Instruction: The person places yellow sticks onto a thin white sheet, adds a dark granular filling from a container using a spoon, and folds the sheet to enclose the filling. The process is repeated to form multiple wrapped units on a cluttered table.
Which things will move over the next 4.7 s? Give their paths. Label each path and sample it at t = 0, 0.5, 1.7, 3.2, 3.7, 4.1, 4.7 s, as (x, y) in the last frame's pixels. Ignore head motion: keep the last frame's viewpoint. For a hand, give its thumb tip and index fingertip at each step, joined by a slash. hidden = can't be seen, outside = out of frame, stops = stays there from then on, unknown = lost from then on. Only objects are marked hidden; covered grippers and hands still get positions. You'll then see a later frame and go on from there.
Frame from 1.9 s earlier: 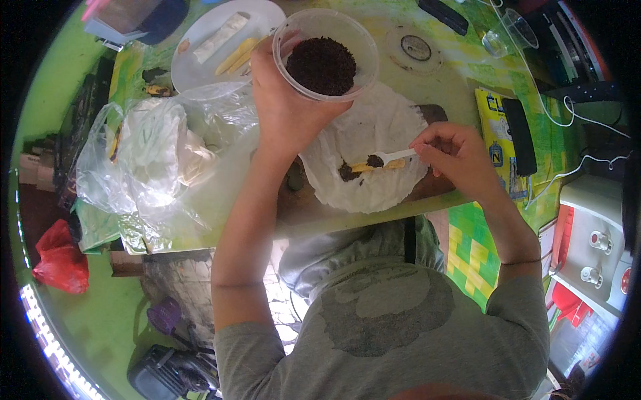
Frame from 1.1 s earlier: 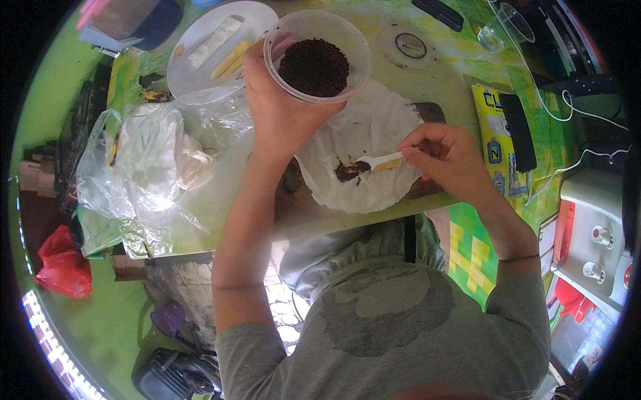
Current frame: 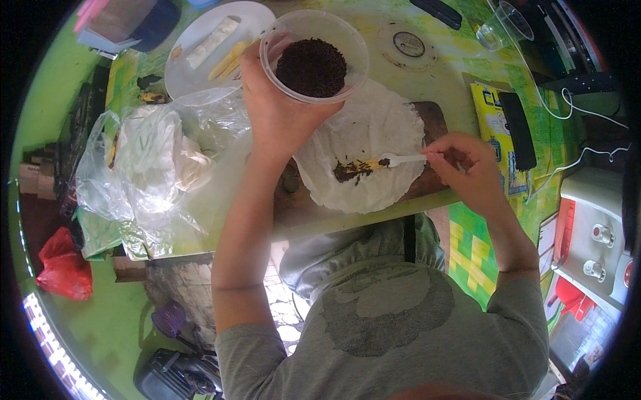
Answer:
clear plastic tub of chocolate sprinkles: (314, 60) (315, 59) (352, 82) (328, 58) (362, 1) (349, 14) (350, 18)
small white plastic spoon: (404, 159) (403, 163) (371, 106) (321, 70) (337, 39) (345, 24) hidden
clear round lid with black label: (407, 45) (407, 45) (407, 45) (407, 45) (407, 45) outside (345, 15)
left hand: (345, 90)/(275, 36) (343, 91)/(273, 36) (363, 116)/(317, 46) (346, 97)/(292, 42) (378, 28)/outside (363, 41)/(306, 8) (323, 21)/(322, 21)
right hand: (429, 159)/(426, 154) (430, 169)/(427, 162) (402, 112)/(397, 105) (395, 32)/(387, 9) (420, 38)/(428, 39) outside (377, 35)/(361, 8)

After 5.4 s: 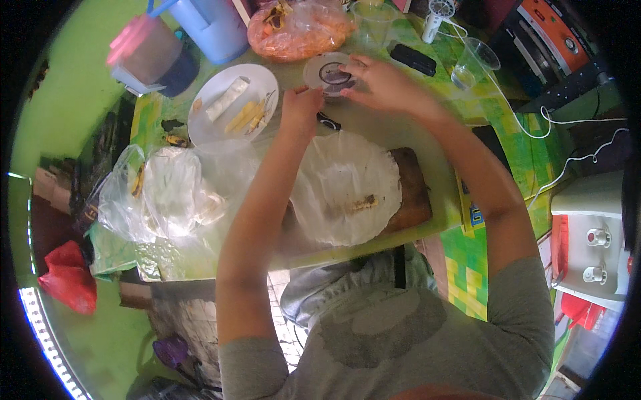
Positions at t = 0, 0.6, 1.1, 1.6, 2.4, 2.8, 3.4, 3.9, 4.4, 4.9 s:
thin white spring roll wrapper: (346, 188) (346, 188) (340, 188) (341, 185) (341, 179) (340, 173) stops
left hand: (318, 90)/(316, 92) (331, 249)/(331, 236) (336, 251)/(336, 237) (327, 240)/(330, 232) (325, 226)/(327, 215) (317, 207)/(317, 199) (343, 221)/(352, 202) (360, 217)/(363, 198) (383, 211)/(383, 196) (390, 207)/(389, 198)
right hand: (346, 93)/(342, 67) (396, 222)/(389, 210) (382, 243)/(375, 224) (385, 235)/(379, 225) (382, 201)/(383, 196) (380, 193)/(382, 188) (379, 190)/(380, 182) (377, 215)/(372, 197) (395, 168)/(404, 162) (394, 167)/(405, 159)

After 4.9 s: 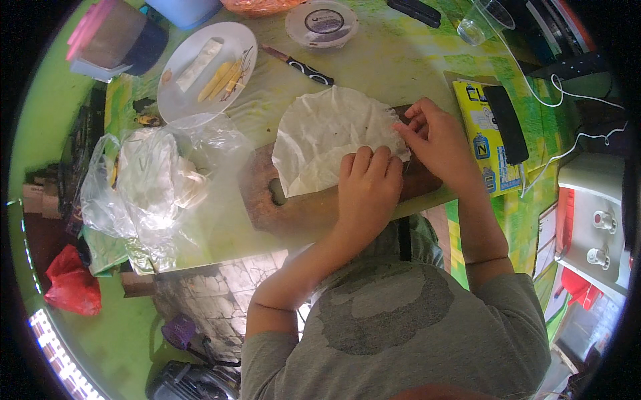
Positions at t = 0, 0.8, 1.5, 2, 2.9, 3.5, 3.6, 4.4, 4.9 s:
thin white spring roll wrapper: (337, 137) (333, 136) (324, 137) (323, 136) (326, 140) (325, 140) (326, 140) (327, 137) (329, 133)
left hand: (394, 172)/(393, 162) (381, 167)/(381, 157) (389, 166)/(374, 150) (376, 169)/(373, 153) (300, 192)/(291, 180) (290, 187)/(284, 187) (290, 184)/(285, 184) (314, 179)/(293, 162) (312, 180)/(306, 168)
right hand: (397, 127)/(410, 118) (386, 122)/(399, 109) (363, 120)/(365, 103) (368, 128)/(366, 120) (376, 180)/(361, 163) (373, 182)/(361, 163) (373, 182)/(360, 163) (373, 182)/(346, 163) (371, 183)/(335, 168)

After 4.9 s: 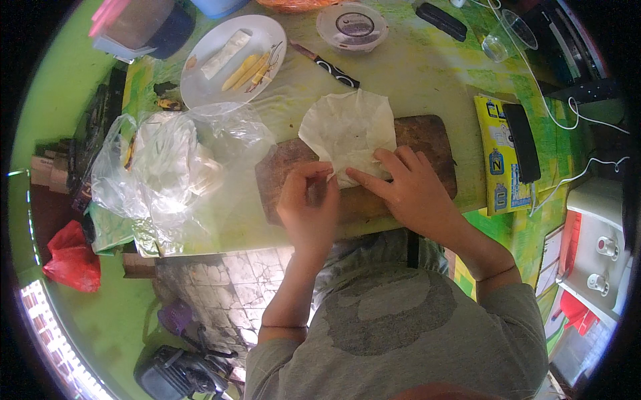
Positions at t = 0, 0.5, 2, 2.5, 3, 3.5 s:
left hand: (329, 179)/(325, 167) (349, 178)/(347, 163) (354, 194)/(359, 171) (351, 186)/(356, 163) (350, 199)/(353, 182) (345, 182)/(354, 164)
right hand: (386, 188)/(353, 170) (386, 187)/(372, 158) (390, 189)/(378, 168) (393, 177)/(381, 160) (394, 188)/(377, 173) (388, 181)/(378, 154)

